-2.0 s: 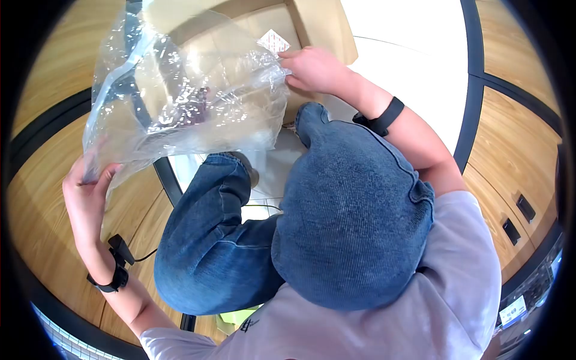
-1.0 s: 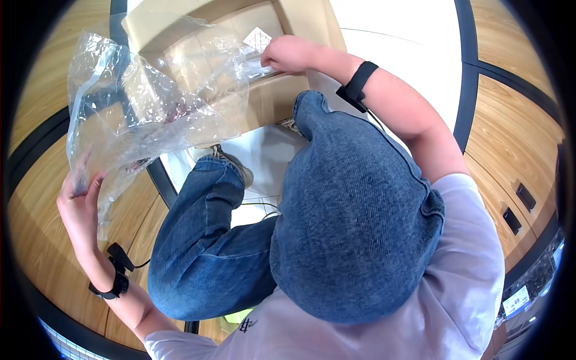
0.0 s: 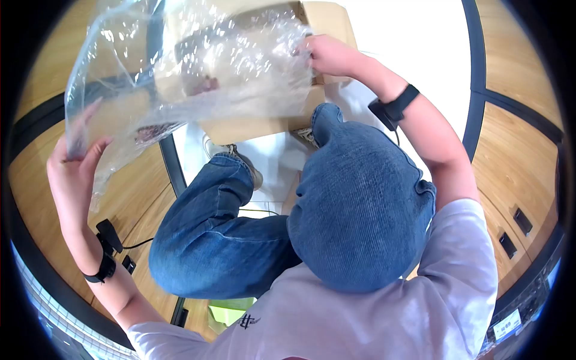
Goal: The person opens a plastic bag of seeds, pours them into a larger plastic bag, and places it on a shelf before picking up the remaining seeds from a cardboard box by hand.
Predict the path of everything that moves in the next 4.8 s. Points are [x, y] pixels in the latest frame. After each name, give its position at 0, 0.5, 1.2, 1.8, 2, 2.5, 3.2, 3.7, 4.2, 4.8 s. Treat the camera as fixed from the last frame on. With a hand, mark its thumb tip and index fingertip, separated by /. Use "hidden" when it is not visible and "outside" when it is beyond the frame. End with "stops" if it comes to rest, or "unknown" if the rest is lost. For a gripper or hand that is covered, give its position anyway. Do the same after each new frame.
large clear plastic bag with seeds: [180, 76] [217, 49] [231, 52] [237, 68] [230, 67] [223, 71] [180, 83] [182, 88] [174, 81] [171, 89]
left hand: [101, 136]/[94, 112] [109, 88]/[96, 61] [182, 89]/[172, 68] [164, 125]/[160, 108] [163, 126]/[160, 115] [129, 112]/[135, 105] [86, 145]/[91, 141] [106, 146]/[107, 142] [111, 145]/[110, 142] [117, 149]/[110, 142]
right hand: [309, 58]/[296, 55] [324, 44]/[314, 37] [308, 68]/[303, 51] [309, 59]/[307, 52] [310, 59]/[310, 50] [322, 51]/[321, 44] [300, 51]/[294, 43] [287, 41]/[283, 36] [230, 54]/[217, 48] [202, 70]/[184, 71]

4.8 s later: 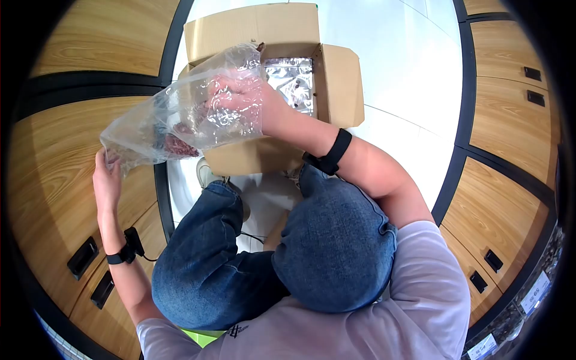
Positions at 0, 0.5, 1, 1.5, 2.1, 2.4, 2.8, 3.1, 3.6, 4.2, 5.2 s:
large clear plastic bag with seeds: [189, 112] [175, 120] [140, 148] [142, 159] [130, 181] stops
small clear zip bag: [290, 85] [290, 85] [290, 85] [290, 85] [290, 85] [292, 86] [289, 87] [283, 89] [282, 93] [228, 92] [215, 91]
left hand: [115, 158]/[108, 147] [119, 173]/[114, 174] [138, 209]/[136, 210] [158, 214]/[161, 220] [183, 214]/[188, 213] [216, 146]/[216, 135] [240, 131]/[241, 124] [244, 134]/[246, 131] [242, 136]/[246, 137] [234, 127]/[232, 121] [203, 111]/[220, 114]
right hand: [230, 106]/[214, 103] [213, 119]/[191, 123] [142, 147]/[125, 168] [111, 174]/[103, 192] [278, 55]/[277, 52] [295, 62]/[291, 49] [299, 67]/[302, 54] [301, 60]/[305, 61] [301, 66]/[306, 66] [273, 70]/[287, 70] [253, 58]/[258, 67]

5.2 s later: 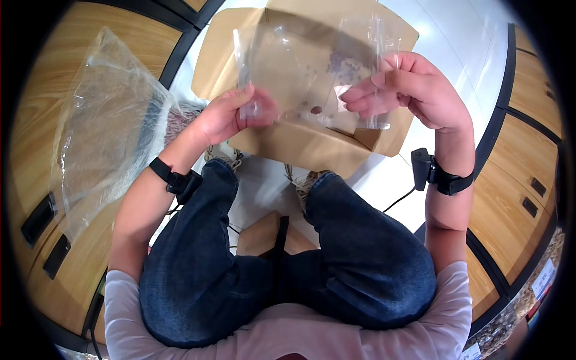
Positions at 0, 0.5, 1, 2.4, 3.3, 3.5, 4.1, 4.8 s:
small clear zip bag: [311, 76] [325, 77] [292, 80] [264, 90] [264, 85] [266, 84] [275, 72] [272, 68]
left hand: [250, 79]/[268, 92] [238, 80]/[257, 82] [291, 123]/[275, 22] [269, 131]/[254, 47] [267, 126]/[249, 43] [268, 125]/[252, 42] [274, 116]/[266, 37] [278, 111]/[255, 35]
right hand: [381, 74]/[378, 86] [387, 66]/[366, 73] [274, 96]/[286, 103] [307, 102]/[307, 101] [297, 113]/[295, 111] [299, 115]/[296, 113] [314, 61]/[312, 52] [336, 69]/[349, 53]

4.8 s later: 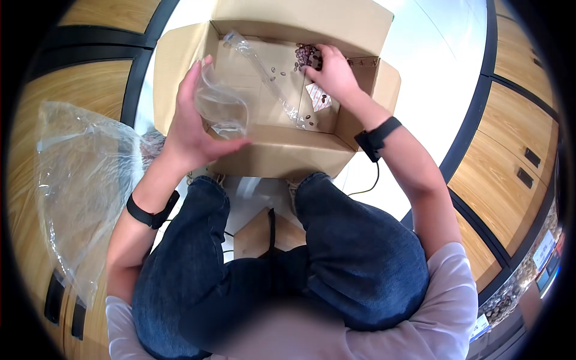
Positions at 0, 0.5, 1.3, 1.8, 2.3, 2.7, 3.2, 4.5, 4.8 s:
small clear zip bag: [221, 106] [228, 105] [220, 93] [221, 93] [220, 94] [219, 94] [220, 96] [214, 92] [213, 91]
torn clear plastic strip: [265, 77] [265, 77] [265, 77] [265, 77] [265, 77] [265, 77] [250, 67] [228, 49] [228, 49]
loose dark red seeds: [308, 57] [310, 47] [292, 46] [289, 61] [285, 62] [281, 62] [286, 60] [278, 58] [277, 58]
left hand: [245, 135]/[198, 58] [249, 140]/[206, 57] [237, 134]/[196, 44] [238, 135]/[197, 44] unknown
right hand: [304, 63]/[318, 42] [286, 53]/[296, 29] [282, 52]/[286, 42] [304, 50]/[315, 32] [293, 64]/[302, 38] [285, 71]/[286, 44] [274, 89]/[282, 88] [267, 64]/[272, 51] [266, 60]/[271, 55]

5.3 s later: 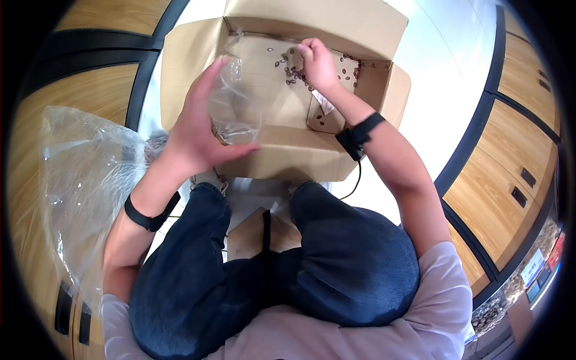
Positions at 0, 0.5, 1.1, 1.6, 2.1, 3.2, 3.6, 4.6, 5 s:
small clear zip bag: [236, 110] [260, 130] [253, 108] [247, 111] [249, 114] [252, 112] [250, 113] [244, 113] [241, 113]
loose dark red seeds: [297, 67] [269, 92] [314, 78] [314, 78] [314, 78] [314, 78] [313, 74] [298, 64] [289, 64]
left hand: [253, 140]/[220, 57] [277, 149]/[252, 64] [276, 141]/[228, 54] [269, 143]/[223, 60] [269, 148]/[225, 62] [268, 147]/[229, 58] [268, 148]/[225, 61] [264, 147]/[222, 58] [260, 145]/[219, 58]
right hand: [296, 45]/[297, 48] [256, 102]/[263, 97] [338, 61]/[328, 51] [335, 66]/[358, 57] [340, 65]/[361, 55] [339, 71]/[349, 55] [328, 69]/[336, 47] [304, 61]/[301, 40] [285, 68]/[285, 48]

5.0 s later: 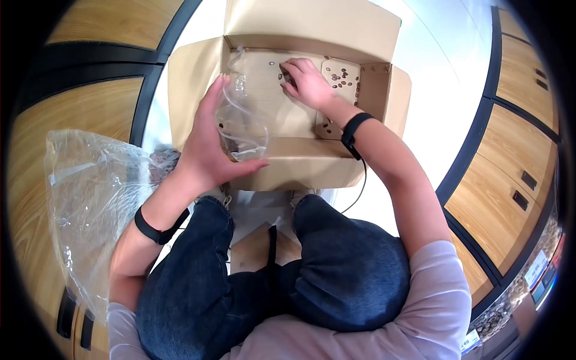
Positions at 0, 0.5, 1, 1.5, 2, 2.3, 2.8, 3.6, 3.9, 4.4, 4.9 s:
small clear zip bag: [241, 128] [240, 127] [243, 129] [272, 144] [281, 183] [217, 141] [251, 92] [342, 78] [314, 55] [307, 61] [311, 60]
open cardboard box: [293, 94] [293, 94] [293, 94] [293, 94] [293, 94] [293, 94] [310, 47] [335, 83] [324, 60] stops
small white paper label: [330, 113] [330, 113] [330, 113] [330, 113] [330, 113] [330, 113] [330, 113] [330, 113] [343, 33] [341, 40] [341, 40]
loose dark red seeds: [289, 77] [292, 81] [295, 87] [271, 111] [313, 85] [332, 75] stops
left hand: [260, 159]/[219, 75] [261, 158]/[218, 74] [262, 159]/[222, 73] [291, 169]/[258, 79] [292, 207]/[244, 104] [255, 178]/[173, 68] [270, 139]/[207, 36] [348, 124]/outside [332, 100]/[295, 9] [325, 104]/[295, 12] [328, 106]/[297, 11]
right hand: [285, 82]/[285, 62] [294, 87]/[287, 73] [296, 86]/[293, 83] [282, 140]/[274, 127] [336, 169]/[315, 156] [393, 97]/[386, 92] [312, 92]/[309, 82] [354, 60]/[352, 51] [342, 46]/[346, 34] [343, 35]/[333, 19] [355, 53]/[347, 37]

